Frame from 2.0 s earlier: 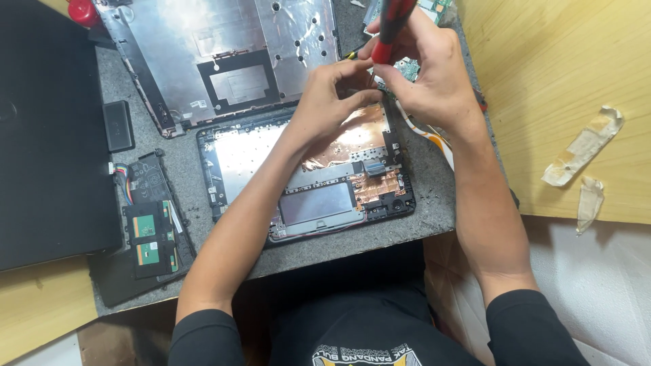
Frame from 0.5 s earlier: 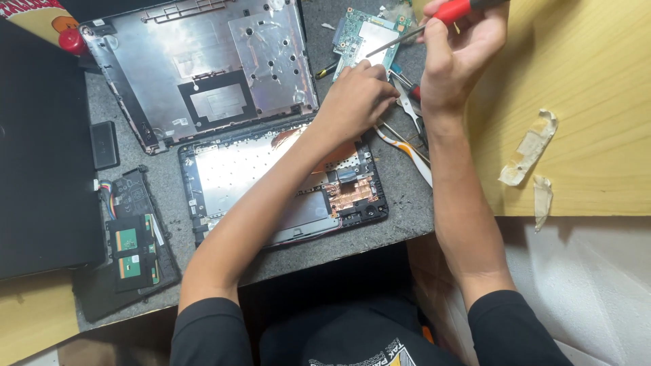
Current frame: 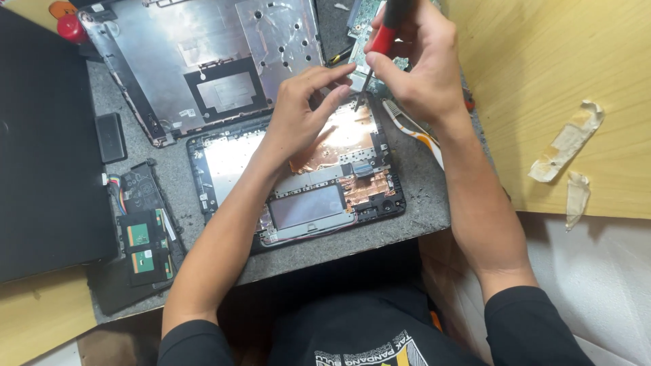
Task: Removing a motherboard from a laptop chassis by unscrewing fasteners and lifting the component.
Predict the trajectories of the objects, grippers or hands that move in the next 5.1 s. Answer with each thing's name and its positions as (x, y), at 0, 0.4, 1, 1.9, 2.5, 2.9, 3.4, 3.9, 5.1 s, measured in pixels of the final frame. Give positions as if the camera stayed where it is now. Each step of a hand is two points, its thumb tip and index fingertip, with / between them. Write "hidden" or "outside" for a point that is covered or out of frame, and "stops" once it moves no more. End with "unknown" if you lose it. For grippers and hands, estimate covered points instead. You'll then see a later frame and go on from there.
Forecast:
large red and black screwdriver: (384, 39) (363, 53) (353, 60) (352, 55) (351, 54) (353, 64) (350, 64) (340, 71) (354, 61)
left hand: (350, 90)/(356, 65) (353, 96)/(362, 86) (343, 96)/(354, 91) (342, 97)/(352, 88) (342, 96)/(351, 89) (334, 100)/(356, 94) (358, 99)/(330, 98) (346, 100)/(352, 66) (350, 101)/(348, 98)
right hand: (368, 54)/(378, 25) (349, 67)/(356, 42) (337, 69)/(350, 46) (337, 69)/(347, 44) (337, 67)/(348, 44) (346, 81)/(336, 67) (325, 86)/(337, 48) (316, 97)/(321, 81) (338, 76)/(349, 14)

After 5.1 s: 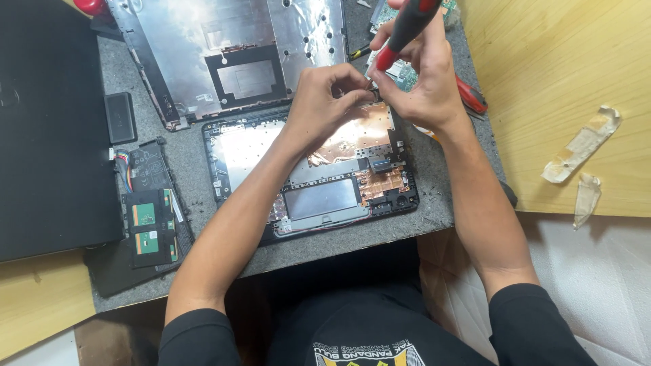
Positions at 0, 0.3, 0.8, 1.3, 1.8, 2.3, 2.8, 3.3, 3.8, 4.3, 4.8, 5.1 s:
large red and black screwdriver: (388, 55) (382, 54) (437, 27) (487, 10) (437, 34) (444, 64) (424, 156) (405, 173) (409, 168) stops
left hand: (374, 96)/(372, 93) (379, 105)/(372, 78) (363, 106)/(353, 108) (419, 112)/(415, 104) (366, 113)/(355, 107) (356, 101)/(341, 109) (360, 101)/(344, 109) (359, 106)/(349, 102) (361, 96)/(351, 100) (371, 111)/(350, 98) (359, 95)/(355, 101) (365, 88)/(350, 100)
right hand: (369, 69)/(391, 8) (364, 65)/(392, 22) (436, 31)/outside (483, 17)/outside (430, 35)/(446, 8) (433, 70)/(462, 40) (419, 162)/(420, 151) (385, 210)/(394, 166) (404, 194)/(403, 160) (398, 194)/(396, 163) stops

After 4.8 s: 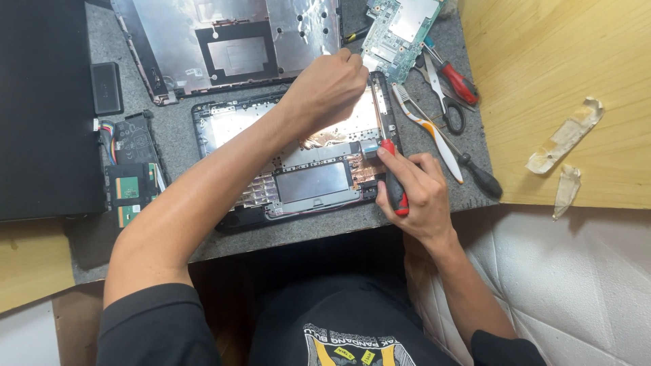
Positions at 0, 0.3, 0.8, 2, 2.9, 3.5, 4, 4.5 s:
large red and black screwdriver: (389, 154) (389, 153) (427, 166) (236, 60) (225, 50) (202, 31) (225, 47) (209, 56)
left hand: (349, 79)/(345, 86) (357, 73)/(341, 84) (308, 173)/(318, 141) (238, 95)/(240, 84) (235, 89)/(234, 74) (220, 75)/(235, 72) (237, 79)/(236, 77) (241, 85)/(204, 35)
right hand: (381, 181)/(381, 150) (381, 182)/(381, 150) (409, 181)/(423, 160) (201, 67)/(226, 65) (213, 62)/(219, 43) (195, 41)/(200, 32) (211, 63)/(209, 43) (208, 71)/(208, 64)

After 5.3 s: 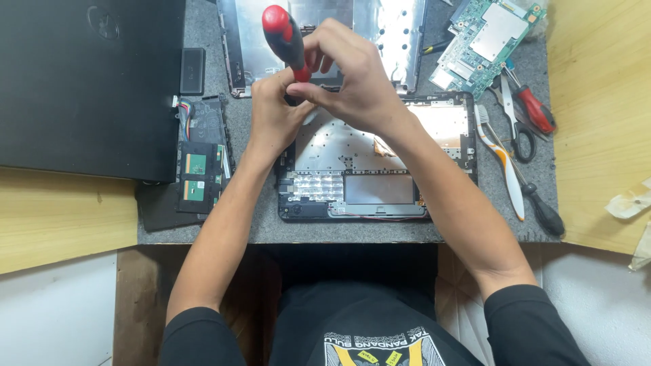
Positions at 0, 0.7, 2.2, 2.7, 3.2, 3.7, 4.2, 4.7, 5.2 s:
large red and black screwdriver: (297, 63) (329, 63) (311, 54) (346, 42) (362, 31) (328, 52) (320, 58) (318, 59) (274, 55)
left hand: (321, 91)/(300, 97) (319, 97)/(329, 100) (317, 95)/(319, 88) (318, 108)/(316, 86) (279, 80)/(269, 82) (268, 106)/(256, 110) (309, 92)/(304, 88) (305, 87)/(302, 87) (294, 87)/(301, 87)
right hand: (281, 88)/(300, 65) (292, 86)/(293, 74) (298, 81)/(308, 55) (312, 53)/(319, 28) (329, 35)/(343, 15) (296, 63)/(308, 56) (290, 69)/(303, 60) (287, 73)/(302, 61) (272, 64)/(275, 62)

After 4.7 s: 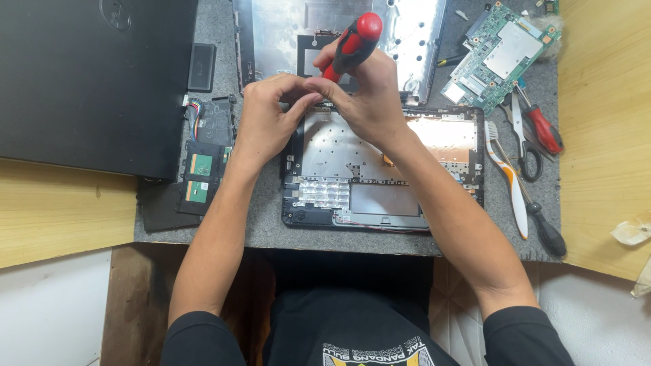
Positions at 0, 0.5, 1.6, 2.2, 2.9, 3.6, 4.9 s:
large red and black screwdriver: (337, 68) (292, 61) (321, 58) (319, 55) (333, 59) (364, 41) (400, 34)
left hand: (319, 95)/(316, 93) (307, 92)/(315, 93) (316, 94)/(316, 106) (306, 93)/(327, 82) (318, 84)/(312, 64) (313, 105)/(307, 106) (304, 154)/(293, 143)
right hand: (304, 80)/(320, 68) (289, 69)/(293, 68) (316, 78)/(308, 46) (314, 75)/(310, 44) (316, 72)/(318, 37) (344, 44)/(355, 20) (380, 24)/(395, 25)

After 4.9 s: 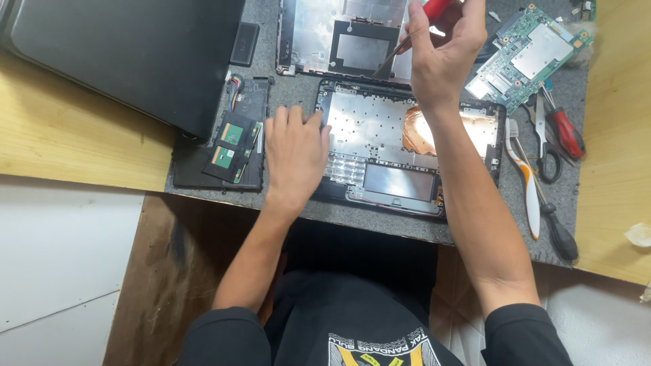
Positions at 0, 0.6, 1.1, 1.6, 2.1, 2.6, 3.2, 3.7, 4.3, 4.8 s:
large red and black screwdriver: (432, 12) (408, 21) (402, 22) (408, 20) (405, 16) (372, 115) (359, 132) (333, 154) (387, 141) (405, 124)
left hand: (329, 129)/(320, 117) (334, 113)/(324, 106) (336, 112)/(322, 106) (333, 86)/(338, 56) (343, 83)/(332, 70) (331, 72)/(333, 69) (332, 96)/(335, 76) (332, 97)/(335, 77) (336, 90)/(339, 77) (339, 87)/(340, 77)
right hand: (415, 2)/(429, 4) (387, 17)/(401, 12) (390, 15)/(395, 16) (396, 17)/(393, 18) (387, 14)/(389, 21) (411, 172)/(373, 129) (365, 146)/(355, 119) (326, 172)/(333, 139) (386, 153)/(381, 129) (404, 134)/(392, 112)

